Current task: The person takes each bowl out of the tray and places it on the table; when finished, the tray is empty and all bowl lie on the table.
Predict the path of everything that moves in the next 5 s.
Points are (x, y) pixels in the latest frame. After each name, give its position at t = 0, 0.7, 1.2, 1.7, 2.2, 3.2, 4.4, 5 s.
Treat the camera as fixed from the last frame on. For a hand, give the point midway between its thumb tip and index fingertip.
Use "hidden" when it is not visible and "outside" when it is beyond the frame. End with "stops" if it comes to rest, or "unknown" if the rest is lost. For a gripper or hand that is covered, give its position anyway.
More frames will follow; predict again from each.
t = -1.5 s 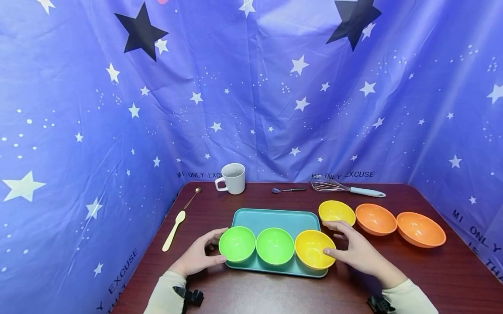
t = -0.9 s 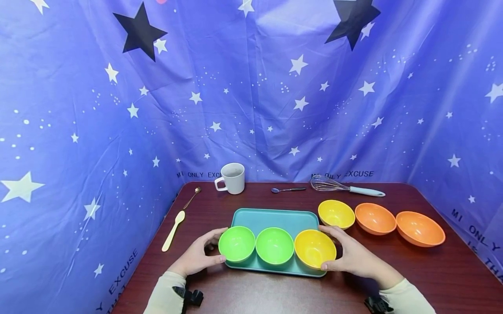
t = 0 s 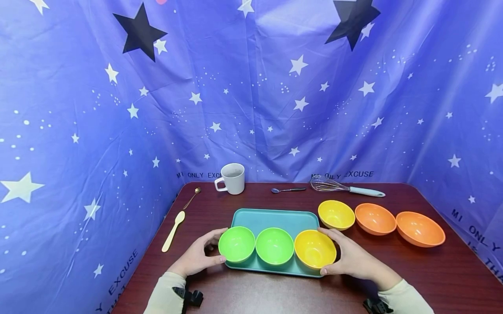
yellow plastic bowl: (315, 249) (315, 249) (318, 247) (324, 244) (336, 244) (342, 249) stops
right hand: (323, 251) (323, 250) (324, 248) (332, 246) (345, 245) (350, 249) stops

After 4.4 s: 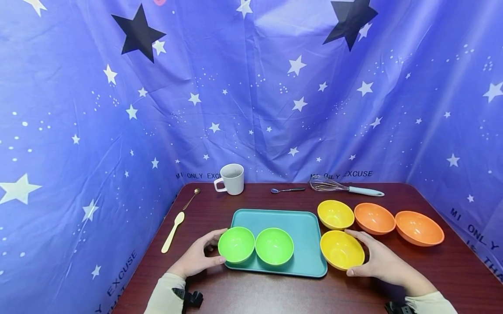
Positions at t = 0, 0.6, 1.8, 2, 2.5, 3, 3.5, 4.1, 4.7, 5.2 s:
green plastic bowl: (275, 247) (275, 247) (275, 247) (275, 247) (275, 247) (274, 246) (275, 246) (275, 244) (278, 238) (281, 233)
right hand: (350, 251) (350, 251) (325, 232) (310, 235) (285, 241) (278, 247) (278, 248) (279, 246) (283, 240) (287, 235)

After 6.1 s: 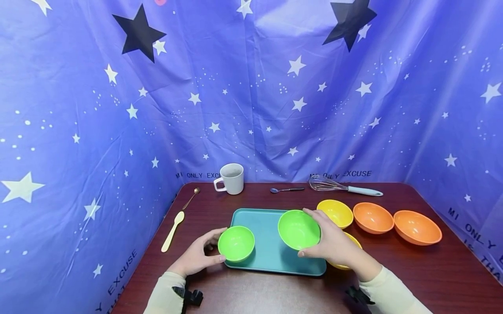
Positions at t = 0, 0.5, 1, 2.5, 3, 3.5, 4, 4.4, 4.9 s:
green plastic bowl: (299, 230) (319, 230) (346, 230) (389, 253) stops
right hand: (304, 232) (325, 232) (353, 232) (398, 257) (397, 258) (397, 257) (398, 256) (401, 244) (384, 227)

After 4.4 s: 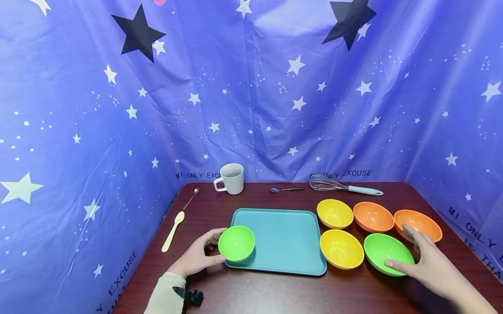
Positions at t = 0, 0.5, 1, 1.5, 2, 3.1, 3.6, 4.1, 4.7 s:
right hand: (401, 244) (384, 227) (357, 222) (327, 224) (302, 229) (266, 241) (251, 242) (244, 243) (242, 243)

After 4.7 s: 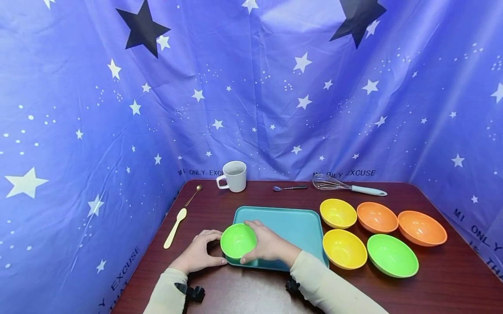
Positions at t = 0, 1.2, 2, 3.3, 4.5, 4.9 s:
green plastic bowl: (239, 241) (252, 231) (283, 231) (342, 229) (410, 239) (434, 247)
right hand: (245, 242) (258, 233) (289, 232) (351, 230) (423, 241) (447, 248)

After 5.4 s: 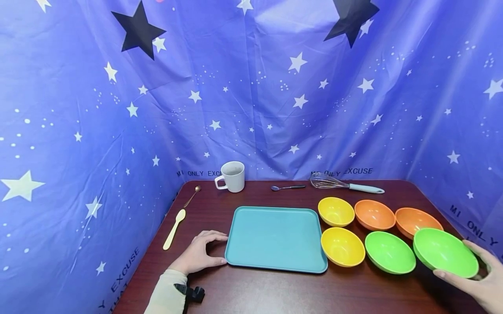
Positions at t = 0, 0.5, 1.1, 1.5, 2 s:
right hand: (461, 251) (461, 262) (461, 266) stops

